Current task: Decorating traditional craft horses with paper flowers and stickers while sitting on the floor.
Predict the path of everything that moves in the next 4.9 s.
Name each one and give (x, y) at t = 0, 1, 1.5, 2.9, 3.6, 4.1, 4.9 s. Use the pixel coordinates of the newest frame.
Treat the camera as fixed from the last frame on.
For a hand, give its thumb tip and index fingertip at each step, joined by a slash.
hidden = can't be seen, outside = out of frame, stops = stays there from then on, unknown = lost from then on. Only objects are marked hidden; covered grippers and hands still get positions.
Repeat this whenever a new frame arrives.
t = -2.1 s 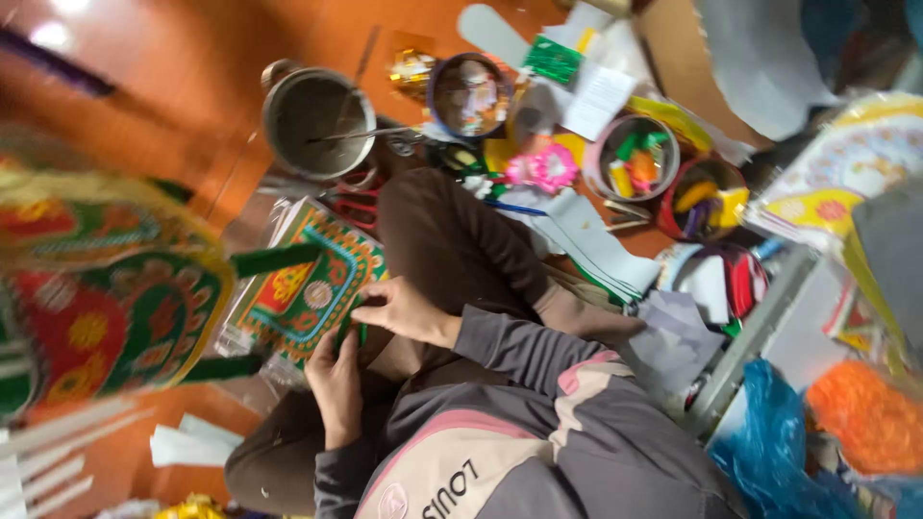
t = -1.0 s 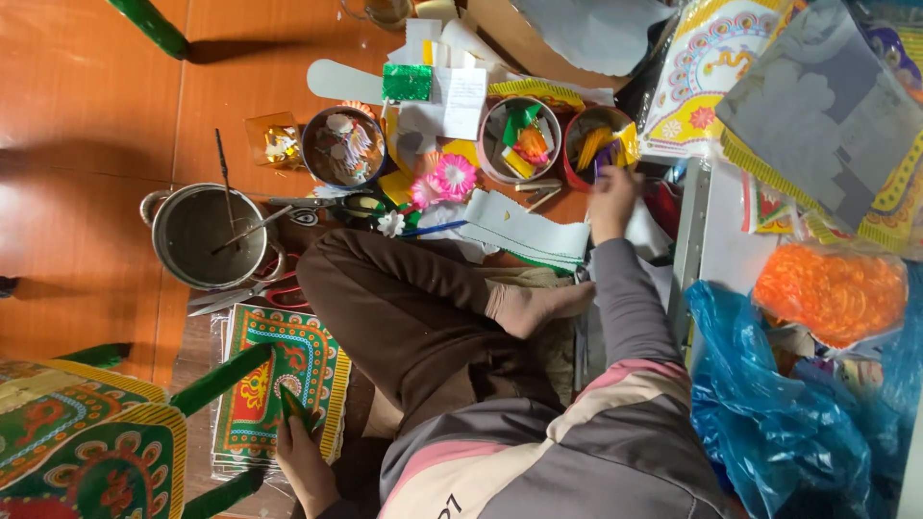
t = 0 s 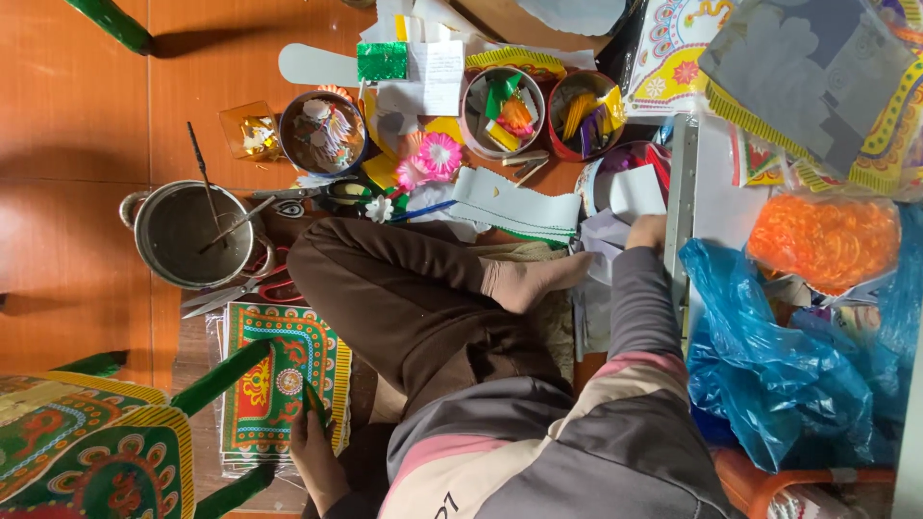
green paper horse ear: (313, 402) (297, 418) hidden (265, 402) (274, 396) (261, 432) (261, 482)
green paper horse ear: hidden hidden hidden (282, 379) (298, 381) (373, 183) (269, 454)
left hand: (312, 414)/(306, 406) (301, 419)/(299, 408) (312, 411)/(319, 405) (263, 404)/(264, 402) (281, 396)/(282, 393) (271, 438)/(263, 433) (277, 485)/(275, 476)
right hand: (651, 228)/(650, 229) (472, 68)/(472, 50) (493, 98)/(495, 76) (299, 388)/(283, 370) (306, 389)/(287, 380) (389, 196)/(388, 187) (194, 310)/(183, 291)

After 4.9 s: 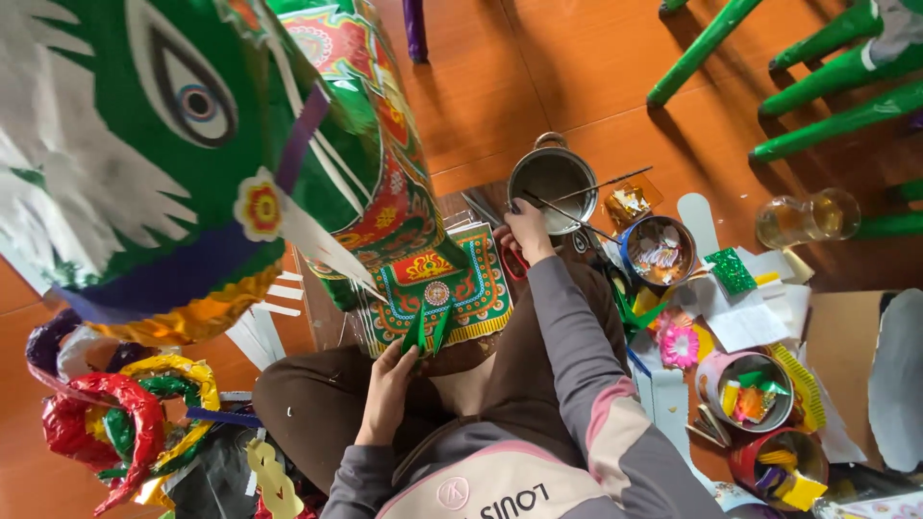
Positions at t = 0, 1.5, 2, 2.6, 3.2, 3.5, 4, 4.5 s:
green paper horse ear: (414, 333) (447, 328) (434, 328) (447, 320) (457, 308) (462, 313) (460, 310) (450, 318)
green paper horse ear: (440, 330) (458, 324) (451, 330) (460, 317) hidden hidden hidden hidden
left hand: (417, 348)/(422, 342) (436, 346)/(445, 340) (428, 340)/(434, 341) (433, 328)/(440, 326) (445, 313)/(449, 311) (451, 324)/(455, 312) (453, 323)/(456, 313) (441, 330)/(445, 318)
right hand: (508, 215)/(511, 197) (486, 324)/(468, 316) (516, 259)/(539, 229) (648, 202)/(649, 204) (654, 194)/(646, 188) (653, 188)/(654, 182) (606, 203)/(618, 193) (638, 187)/(657, 183)

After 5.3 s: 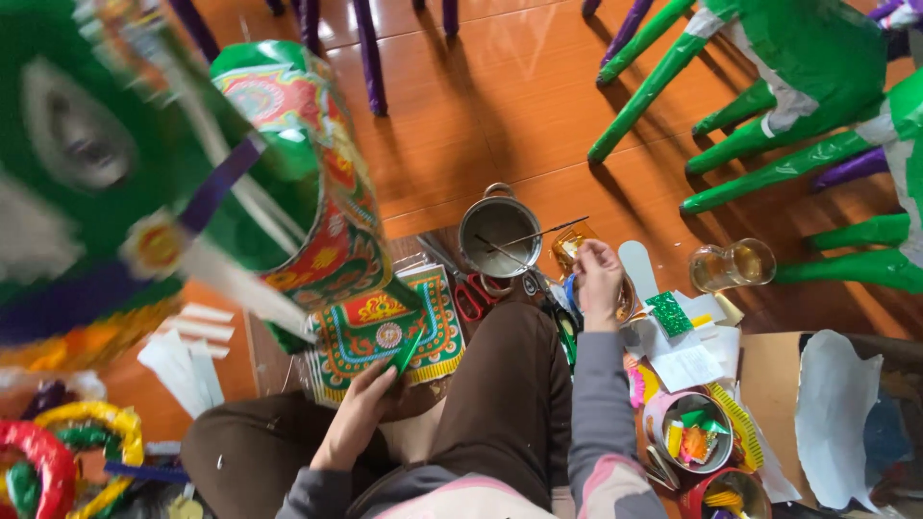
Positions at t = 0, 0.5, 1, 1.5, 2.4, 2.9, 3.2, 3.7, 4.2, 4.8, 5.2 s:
green paper horse ear: (405, 352) (370, 370) (347, 389) (356, 386) (353, 382) (357, 379) (357, 383) (375, 397) (335, 390) (339, 367) (357, 372)
green paper horse ear: hidden hidden hidden hidden hidden hidden hidden hidden (363, 405) (379, 379) (394, 383)
left hand: (393, 370)/(397, 354) (374, 389)/(368, 356) (340, 405)/(343, 382) (350, 397)/(353, 380) (349, 391)/(355, 382) (353, 390)/(360, 385) (357, 395)/(362, 390) (371, 427)/(384, 401) (342, 420)/(357, 403) (373, 407)/(371, 376) (388, 417)/(385, 376)
right hand: (582, 251)/(584, 247) (377, 391)/(381, 387) (353, 392)/(367, 313) (358, 392)/(355, 319) (364, 379)/(367, 321) (364, 376)/(369, 315) (372, 376)/(379, 316) (384, 371)/(389, 318) (366, 400)/(376, 353) (370, 399)/(381, 337) (378, 407)/(381, 334)

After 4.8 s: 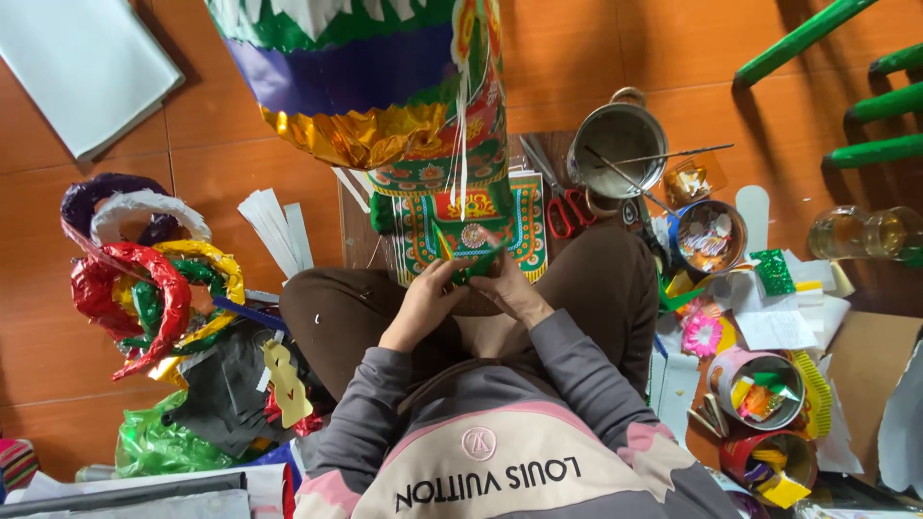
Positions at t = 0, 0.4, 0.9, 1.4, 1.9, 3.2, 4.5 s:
green paper horse ear: (443, 245) (459, 254) (433, 248) (431, 245) (412, 233) (394, 230) (387, 225)
green paper horse ear: (477, 265) (492, 273) (450, 270) (449, 265) (434, 236) (414, 239) (416, 230)
thin glue stick applicator: (629, 179) (629, 179) (613, 168) (604, 171) (591, 203) (482, 261) (623, 193)
left hand: (469, 291)/(473, 260) (483, 303)/(487, 264) (460, 295)/(448, 289) (458, 281)/(451, 282) (443, 255)/(443, 261) (405, 257)/(415, 261) (415, 258)/(421, 254)
right hand: (465, 283)/(482, 226) (474, 291)/(484, 223) (630, 182)/(626, 171) (623, 213)/(614, 198) (606, 236)/(603, 225) (528, 286)/(514, 278) (607, 240)/(599, 231)

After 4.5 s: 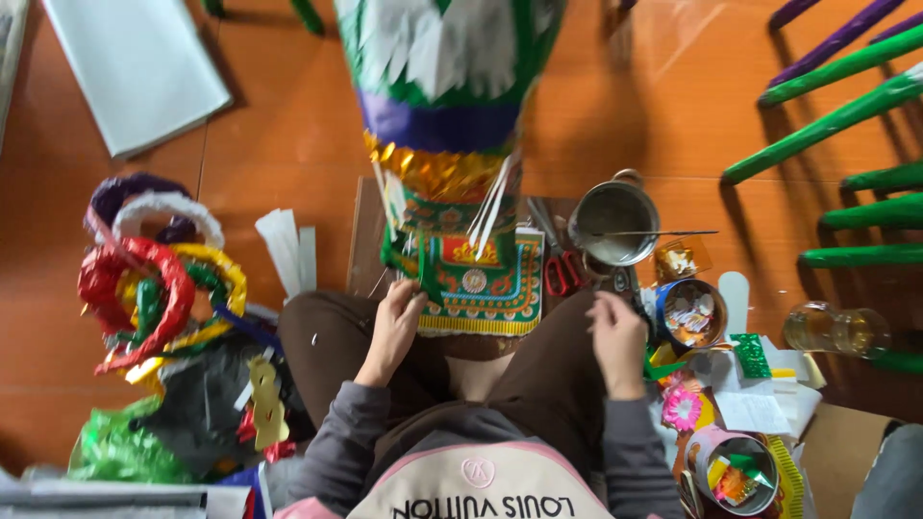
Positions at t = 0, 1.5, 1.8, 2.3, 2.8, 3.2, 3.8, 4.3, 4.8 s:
green paper horse ear: (401, 262) (52, 41) hidden hidden outside outside outside outside outside
green paper horse ear: (427, 271) outside outside outside outside outside outside outside outside
left hand: (422, 297)/(427, 294) (222, 124)/(210, 82) unknown
right hand: (600, 305)/(594, 295) outside outside outside outside outside outside outside outside

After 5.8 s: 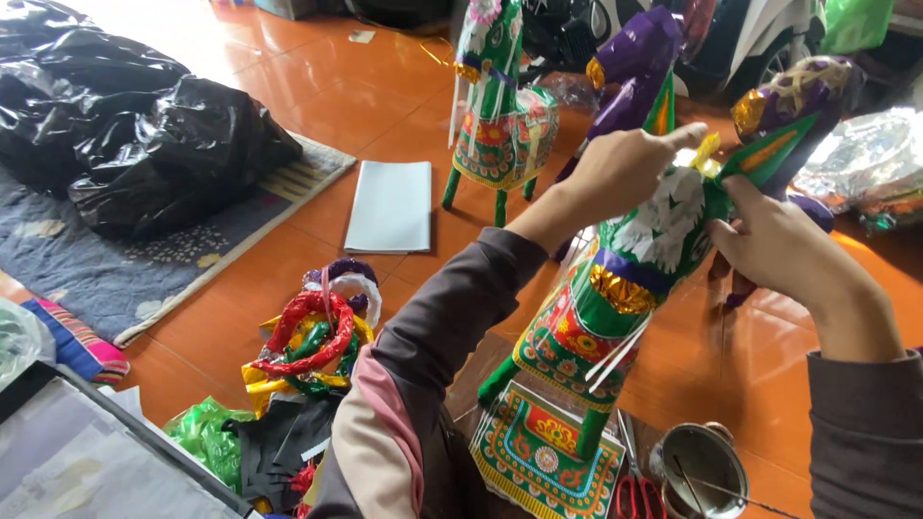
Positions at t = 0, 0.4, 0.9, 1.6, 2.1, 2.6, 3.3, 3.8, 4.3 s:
green paper horse ear: (767, 151) (763, 153) (757, 155) (786, 145) (753, 173) (753, 173) hidden hidden hidden
left hand: (644, 152)/(703, 117) (662, 153)/(708, 110) (721, 159)/(754, 114) (755, 168)/(778, 97) (369, 175)/(346, 124) (404, 139)/(389, 97) (469, 407)/(472, 395) (485, 428)/(488, 423) (532, 468)/(533, 463)
right hand: (716, 225)/(724, 207) (716, 228)/(723, 198) (719, 231)/(715, 198) (739, 222)/(752, 191) unknown

